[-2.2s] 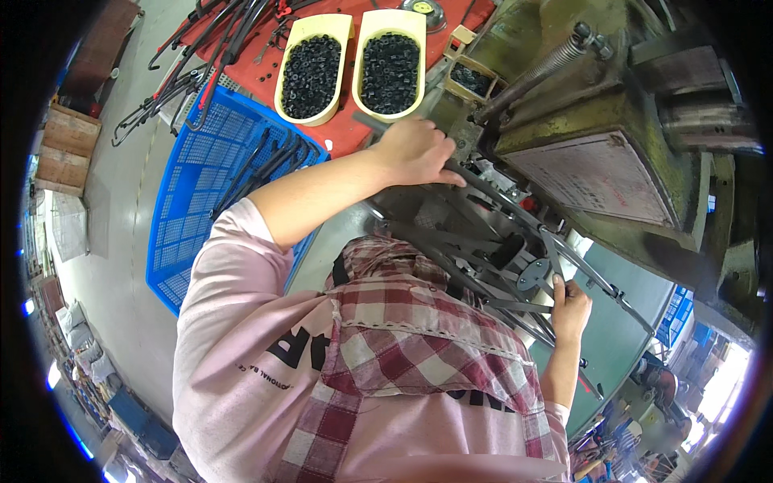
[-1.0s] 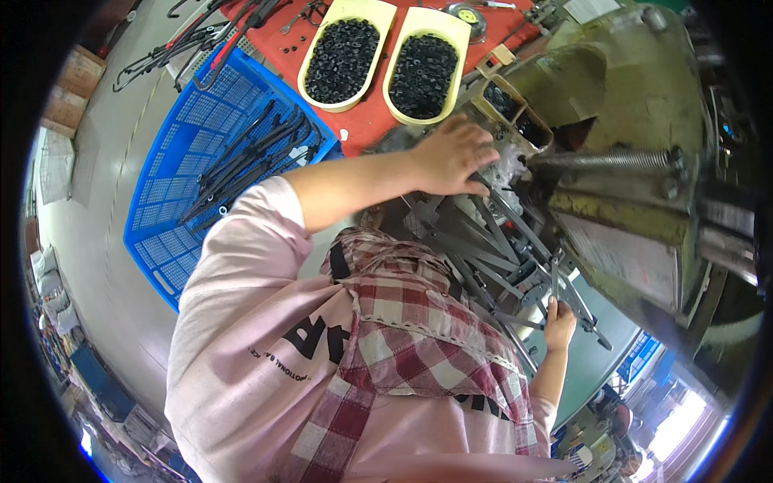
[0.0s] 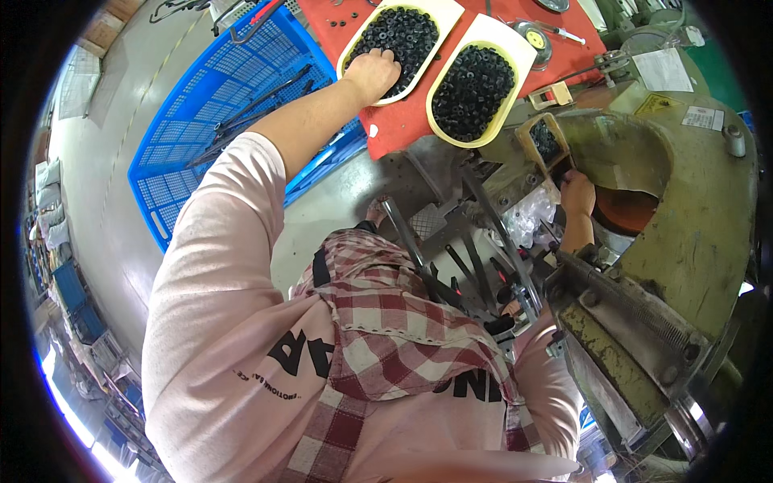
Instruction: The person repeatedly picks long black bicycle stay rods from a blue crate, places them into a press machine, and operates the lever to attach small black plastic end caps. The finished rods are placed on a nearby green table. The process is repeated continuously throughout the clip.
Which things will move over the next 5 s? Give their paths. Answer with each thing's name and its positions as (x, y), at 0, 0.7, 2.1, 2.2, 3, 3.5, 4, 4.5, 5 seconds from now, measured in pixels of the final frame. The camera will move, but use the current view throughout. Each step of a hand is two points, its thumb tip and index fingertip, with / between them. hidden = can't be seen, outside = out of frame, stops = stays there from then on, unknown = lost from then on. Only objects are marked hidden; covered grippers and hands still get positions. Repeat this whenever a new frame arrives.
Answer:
black folding frame assembly: (481, 268) (481, 268) (481, 268) (481, 268) (481, 268) (484, 291) (484, 283) (486, 276) (481, 276)
left hand: (386, 75)/(387, 71) (507, 230)/(506, 216) (456, 235)/(446, 236) (456, 235)/(444, 236) (459, 216)/(456, 214) (504, 194)/(496, 178) (508, 205)/(517, 190) (467, 222)/(472, 204) (452, 227)/(447, 228)
right hand: (563, 183)/(568, 176) (570, 185)/(572, 180) (554, 169)/(561, 170) (556, 169)/(563, 170) (568, 232)/(578, 226) (551, 239)/(562, 226) (520, 203)/(524, 192) (511, 205)/(516, 197) (507, 205)/(514, 201)

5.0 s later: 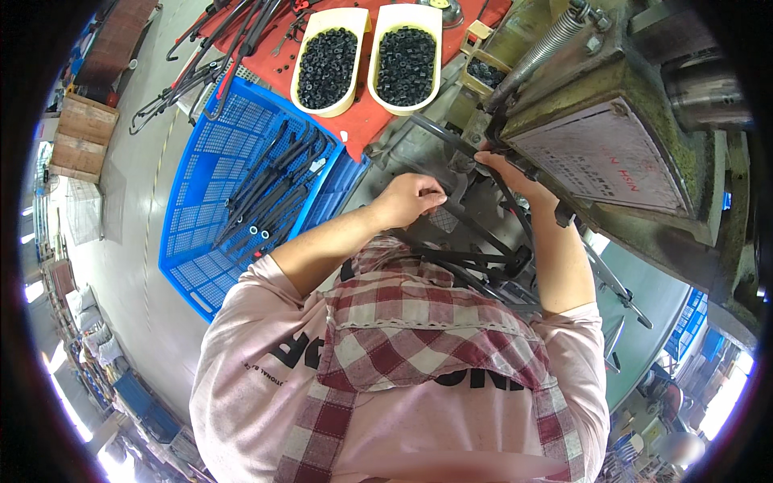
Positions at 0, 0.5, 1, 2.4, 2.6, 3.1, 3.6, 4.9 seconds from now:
black folding frame assembly: (505, 242) (514, 248) (519, 232) (535, 247) (533, 240) (544, 240) (554, 243) (553, 231)
left hand: (443, 200)/(439, 203) (485, 160)/(483, 163) (486, 153)/(478, 135) (463, 150)/(455, 165) (467, 152)/(458, 169) (484, 159)/(488, 192) (498, 173)/(495, 199) (481, 159)/(492, 192)
right hand: (484, 154)/(491, 147) (507, 165)/(509, 154) (521, 154)/(521, 144) (495, 308)/(501, 289) (524, 272)/(514, 257) (559, 269)/(532, 265) (560, 266)/(542, 266) (542, 277)/(537, 274)

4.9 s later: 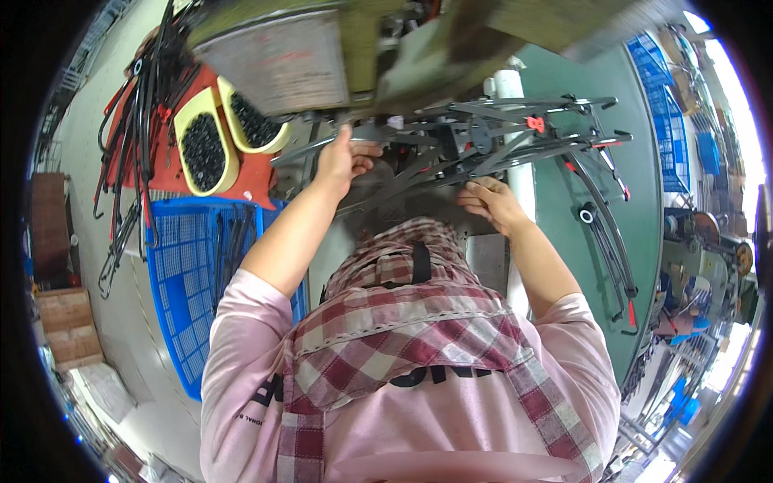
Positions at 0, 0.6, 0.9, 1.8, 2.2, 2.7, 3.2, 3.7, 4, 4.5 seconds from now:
black folding frame assembly: (465, 142) (441, 140) (451, 143) (412, 162) (410, 166) (415, 165) (422, 158) (427, 163) (429, 163) (451, 167)
black side frame with white ring and red clips: (601, 220) (602, 204) (606, 279) hidden hidden hidden hidden hidden hidden hidden
left hand: (344, 126)/(375, 145) (302, 137)/(327, 148) (315, 134)/(338, 150) (390, 222)/(372, 208) (393, 222)/(376, 213) (405, 231)/(386, 227) (406, 224)/(386, 221) (403, 227)/(389, 217) (402, 231)/(390, 222) (430, 229)/(414, 218)
right hand: (475, 183)/(472, 185) (590, 210)/(595, 199) (605, 281)/(614, 272) (410, 131)/(369, 121) (413, 128)/(374, 118) (419, 128)/(378, 115) (418, 128)/(388, 111) (416, 133)/(384, 113) (414, 136)/(386, 111) (453, 145)/(412, 128)

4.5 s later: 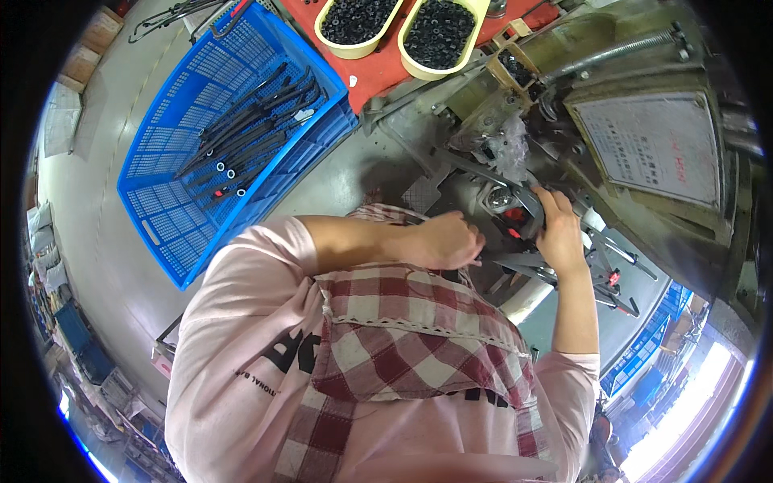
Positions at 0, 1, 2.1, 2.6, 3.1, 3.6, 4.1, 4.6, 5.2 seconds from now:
black hinged curved rod: hidden (285, 161) (285, 161) (285, 161) (285, 162) (290, 165) (263, 154) (216, 153) (273, 196)
left hand: (471, 263)/(467, 243) (376, 195)/(370, 182) (337, 200)/(336, 190) (266, 178)/(267, 176) (277, 172)/(277, 166) (279, 174)/(277, 178) (252, 165)/(253, 163) (202, 171)/(196, 160) (281, 119)/(278, 124)
right hand: (549, 228)/(540, 188) (541, 100)/(543, 97) (523, 143)/(525, 141) (515, 180)/(523, 185) (302, 147)/(310, 143) (304, 148)/(310, 145) (250, 155)/(262, 143) (203, 67)/(210, 80) unknown

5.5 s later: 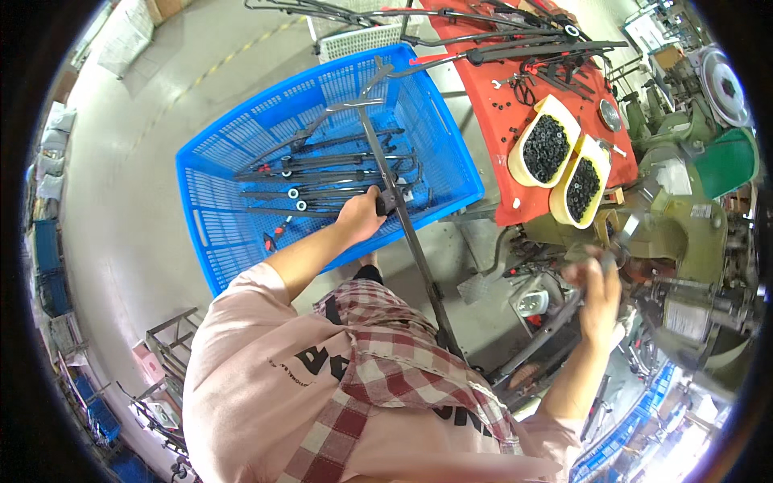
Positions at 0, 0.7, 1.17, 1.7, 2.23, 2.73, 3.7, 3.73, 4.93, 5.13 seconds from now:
black side frame with white ring and red clips: hidden (580, 433) (580, 433) (580, 433) (580, 433) (580, 433) (580, 433) (580, 433) (580, 433) (600, 393)
black hinged curved rod: (453, 338) (590, 428) (555, 362) (555, 332) (571, 313) (569, 300) (565, 298) (566, 298) (561, 331) (566, 335)
left hand: (385, 217)/(378, 198) (483, 406)/(490, 383) (559, 376)/(565, 363) (561, 310)/(562, 297) (582, 301)/(581, 284) (610, 295)/(607, 291) (597, 290)/(591, 280) (597, 289)/(591, 280) (568, 167)/(563, 159) (579, 199)/(573, 189)
right hand: (592, 263)/(588, 249) (568, 461)/(593, 454) (565, 398)/(586, 396) (573, 366)/(583, 366) (597, 351)/(607, 348) (594, 346)/(602, 343) (586, 337)/(596, 327) (587, 335)/(596, 327) (612, 414)/(616, 415) (613, 411)/(618, 413)

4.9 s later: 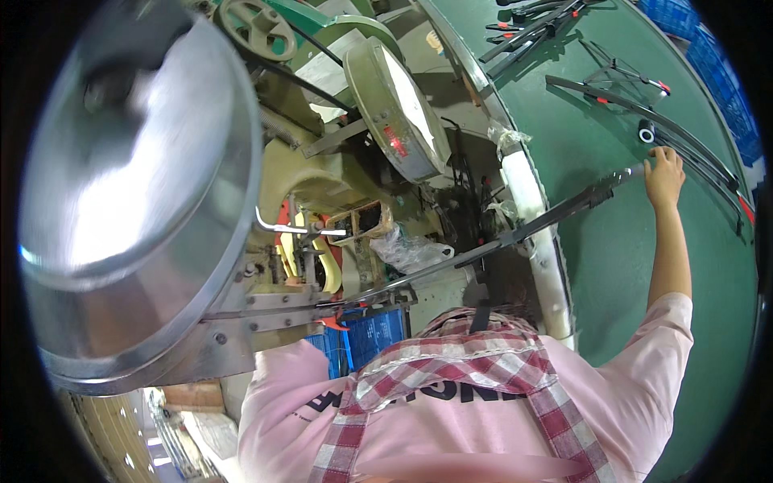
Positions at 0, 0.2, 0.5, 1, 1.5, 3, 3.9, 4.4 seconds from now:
black side frame with white ring and red clips: (658, 124) (647, 114) (642, 112) (641, 187) (613, 294) (460, 389) (418, 398) (418, 406)
black hinged curved rod: (501, 242) (486, 258) (479, 265) (478, 251) (471, 221) stops
left hand: (297, 273)/(294, 273) (299, 291)/(297, 291) (325, 311)/(322, 308) (339, 303)/(335, 302) (344, 307)/(317, 301) (417, 362)/(402, 356) (377, 369)/(360, 361) (370, 379)/(353, 372)
right hand: (649, 164)/(654, 153) (656, 136)/(662, 123) (673, 132)/(678, 115) (664, 214)/(671, 213) (622, 320)/(603, 327) (509, 333)/(512, 293) (477, 351)/(503, 340) (486, 335)/(513, 337)

